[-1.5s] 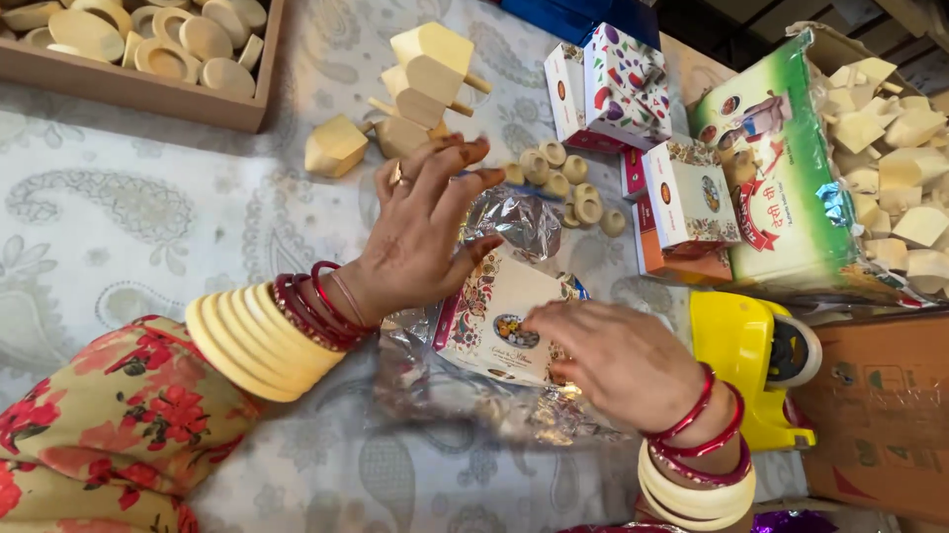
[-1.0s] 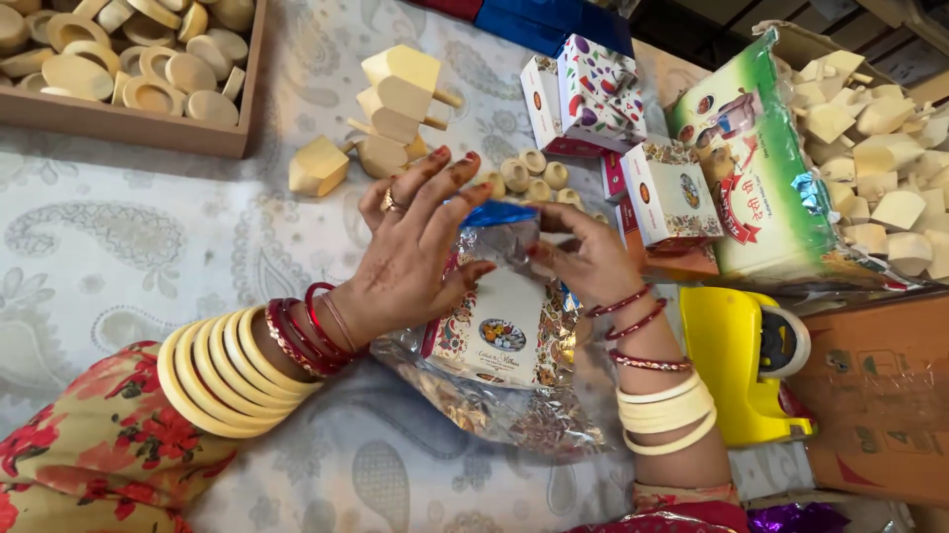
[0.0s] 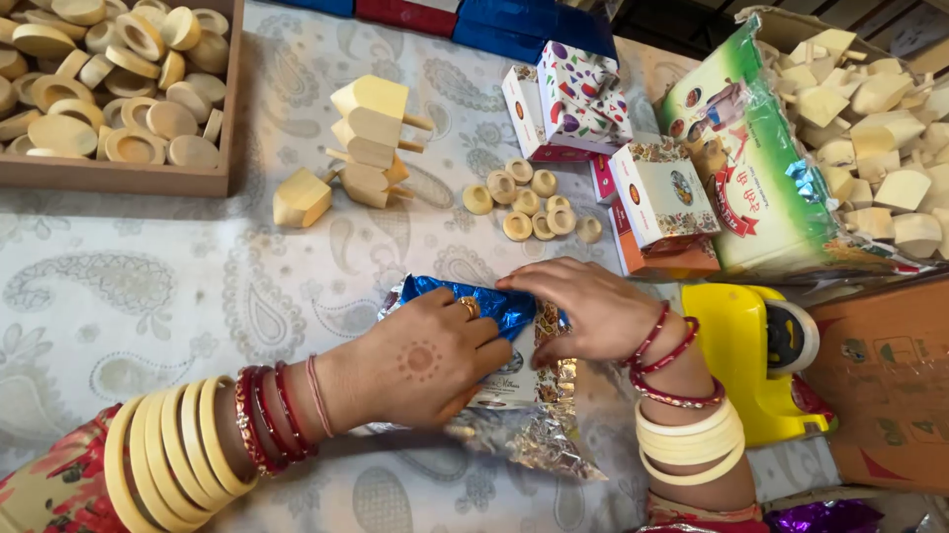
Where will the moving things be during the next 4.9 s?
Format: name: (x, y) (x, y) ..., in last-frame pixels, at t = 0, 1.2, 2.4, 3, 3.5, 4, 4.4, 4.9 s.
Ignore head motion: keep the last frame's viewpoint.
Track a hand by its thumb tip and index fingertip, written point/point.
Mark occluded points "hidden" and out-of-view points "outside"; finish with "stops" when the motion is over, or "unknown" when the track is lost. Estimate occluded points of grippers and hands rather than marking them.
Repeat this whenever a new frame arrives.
blue and silver foil wrapping sheet: (489, 348) (492, 356) (479, 274) (483, 272) (484, 269) (480, 260) (469, 278) (473, 282)
left hand: (474, 395)/(477, 365) (511, 357)/(518, 339) (484, 348)/(490, 322) (482, 378)/(503, 307) (465, 332)/(491, 319) (473, 318)/(479, 297) (397, 347)/(404, 337) (379, 241)/(369, 229)
right hand: (536, 362)/(503, 282) (527, 350)/(495, 277) (522, 351)/(516, 336) (526, 352)/(526, 341) (537, 314)/(537, 305) (509, 332)/(500, 295) (502, 344)/(486, 302) (515, 342)/(512, 329)

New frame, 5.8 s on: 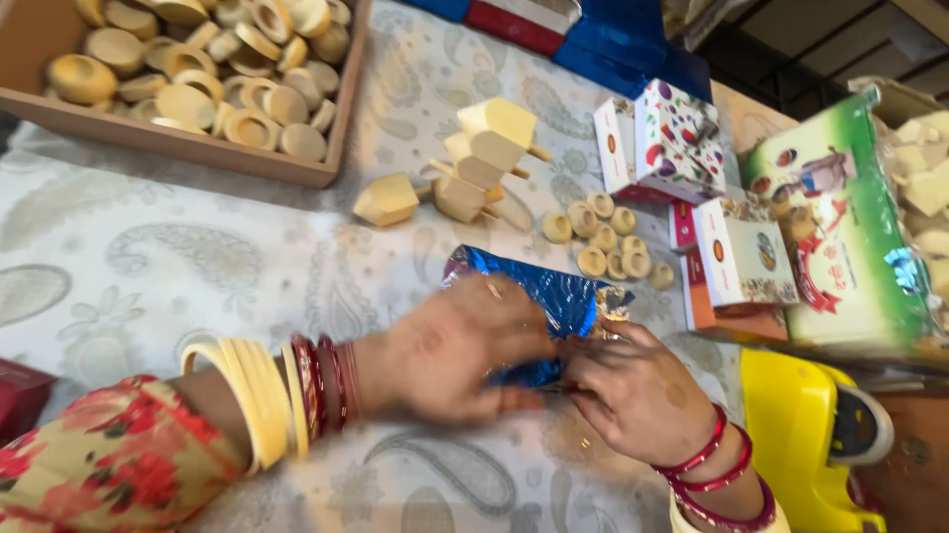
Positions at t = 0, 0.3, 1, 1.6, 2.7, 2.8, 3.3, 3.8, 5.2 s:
left hand: (532, 407)/(551, 348) (500, 391)/(504, 380) (491, 397)/(482, 388) (493, 391)/(515, 375) (495, 380)/(512, 363) (496, 378)/(516, 358) (497, 375)/(516, 357) (501, 380)/(552, 352) (499, 378)/(554, 371)
right hand: (578, 395)/(576, 385) (577, 394)/(577, 379) (564, 376)/(565, 349) (580, 420)/(579, 362) (568, 375)/(561, 354) (566, 372)/(567, 370) (599, 361)/(607, 344) (587, 373)/(588, 349) (579, 375)/(569, 349)

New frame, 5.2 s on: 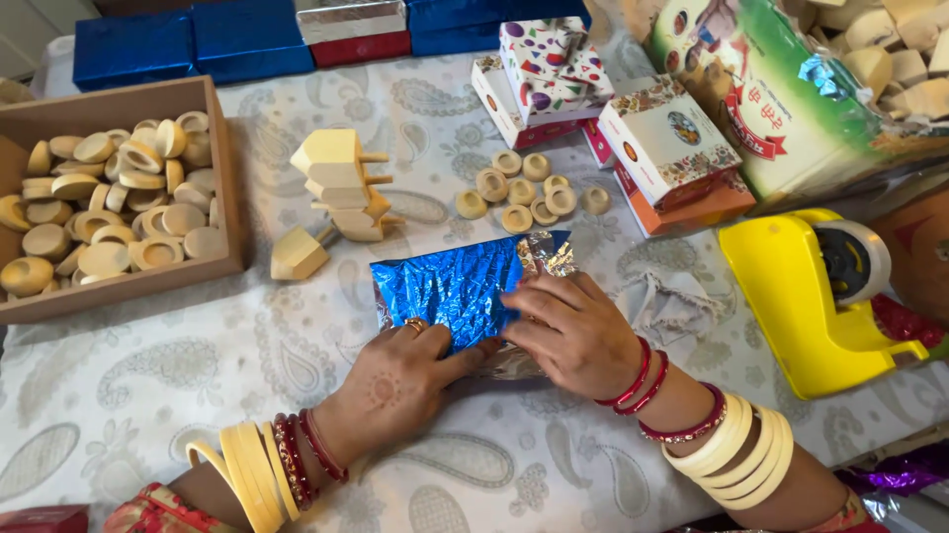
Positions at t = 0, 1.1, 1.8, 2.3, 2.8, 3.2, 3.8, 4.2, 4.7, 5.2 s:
left hand: (451, 375)/(497, 347) (431, 371)/(451, 359) (455, 384)/(460, 360) (444, 339)/(443, 333) (441, 330)/(422, 300) (467, 372)/(482, 334) (438, 334)/(437, 311) (486, 438)/(509, 411) (471, 390)/(486, 337) (477, 393)/(496, 332)
right hand: (523, 340)/(500, 322) (498, 406)/(497, 344) (529, 351)/(509, 345) (516, 342)/(501, 331) (503, 329)/(503, 302) (507, 327)/(499, 305) (505, 332)/(505, 308) (502, 333)/(507, 315) (506, 330)/(508, 311) (585, 343)/(591, 317)

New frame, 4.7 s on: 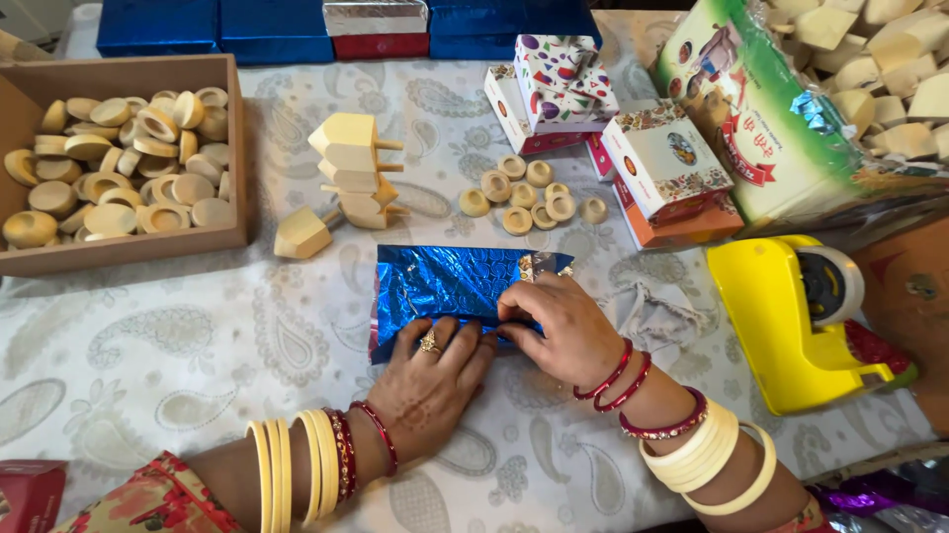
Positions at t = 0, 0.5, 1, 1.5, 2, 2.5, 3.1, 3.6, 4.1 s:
left hand: (468, 387)/(487, 337) (473, 391)/(498, 333) (471, 382)/(506, 334) (469, 375)/(509, 339) stops
right hand: (507, 332)/(512, 314) (582, 351)/(589, 327) (559, 275)/(564, 233) (544, 269)/(543, 261) (596, 300)/(587, 252) (557, 305)/(565, 301) (548, 366)/(524, 303) (541, 326)/(540, 230) (555, 300)/(573, 227)

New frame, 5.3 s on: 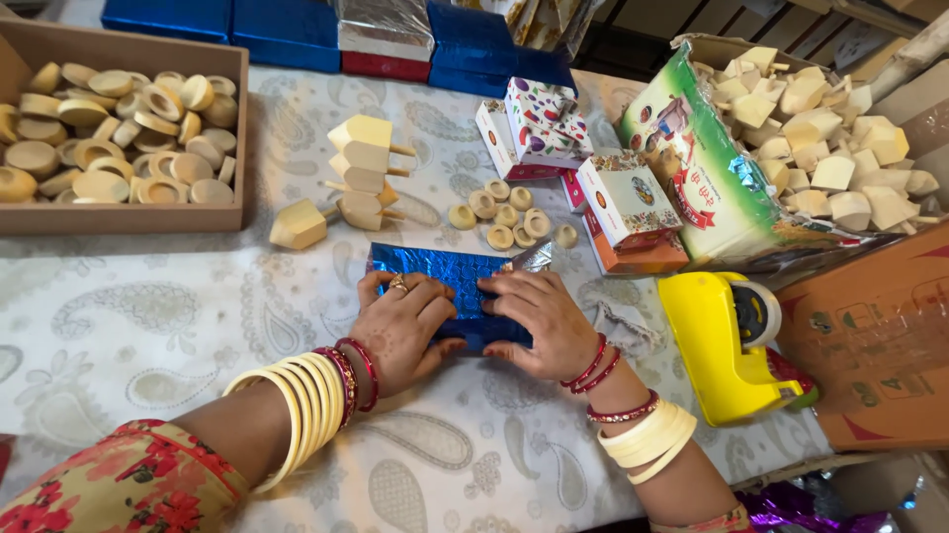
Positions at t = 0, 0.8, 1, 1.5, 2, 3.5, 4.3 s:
blue and silver foil wrapping sheet: (460, 296) (456, 298) (456, 302) (454, 297) (457, 301) (443, 310) (447, 310)
left hand: (454, 347)/(449, 315) (446, 367)/(451, 360) (445, 376)/(453, 366) (451, 363)/(467, 330) (450, 347)/(440, 334) (417, 307)/(406, 288) (438, 369)/(440, 357)
right hand: (484, 356)/(489, 309) (497, 384)/(482, 336) (500, 381)/(481, 337) (483, 366)/(479, 348) (487, 356)/(486, 344) (477, 367)/(460, 345) (540, 362)/(531, 290)

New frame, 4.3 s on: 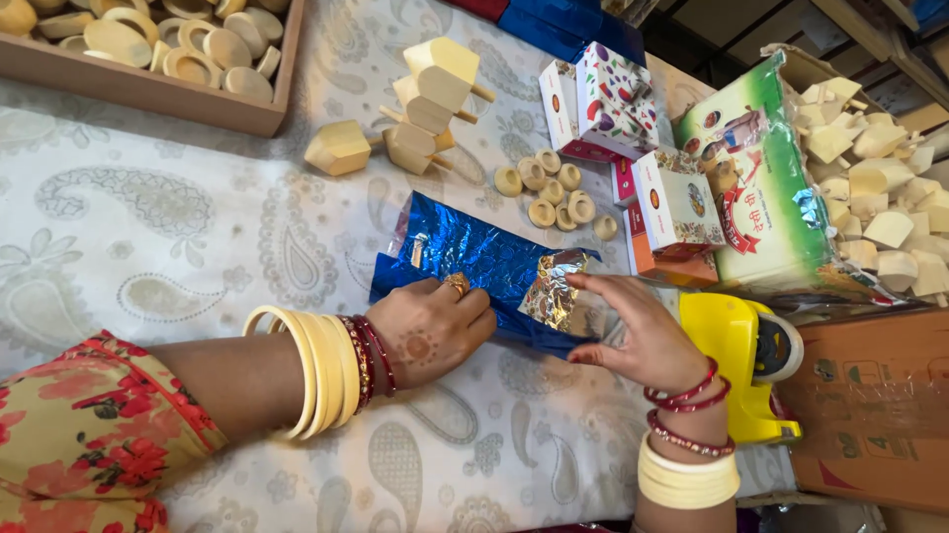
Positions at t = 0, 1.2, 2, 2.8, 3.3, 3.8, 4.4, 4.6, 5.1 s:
left hand: (466, 336)/(471, 324) (460, 337)/(472, 316) (462, 337)/(475, 329) (485, 328)/(499, 291) (476, 311)/(489, 275) (449, 277)/(452, 242) (478, 360)/(479, 339) (477, 355)/(478, 335) (464, 356)/(469, 341)
right hand: (571, 351)/(579, 276) (513, 347)/(516, 289) (512, 351)/(511, 321) (517, 331)/(528, 318) (516, 333)/(516, 317) (502, 352)/(503, 319) (510, 351)/(501, 328) (527, 341)/(522, 324) (792, 381)/(802, 379)

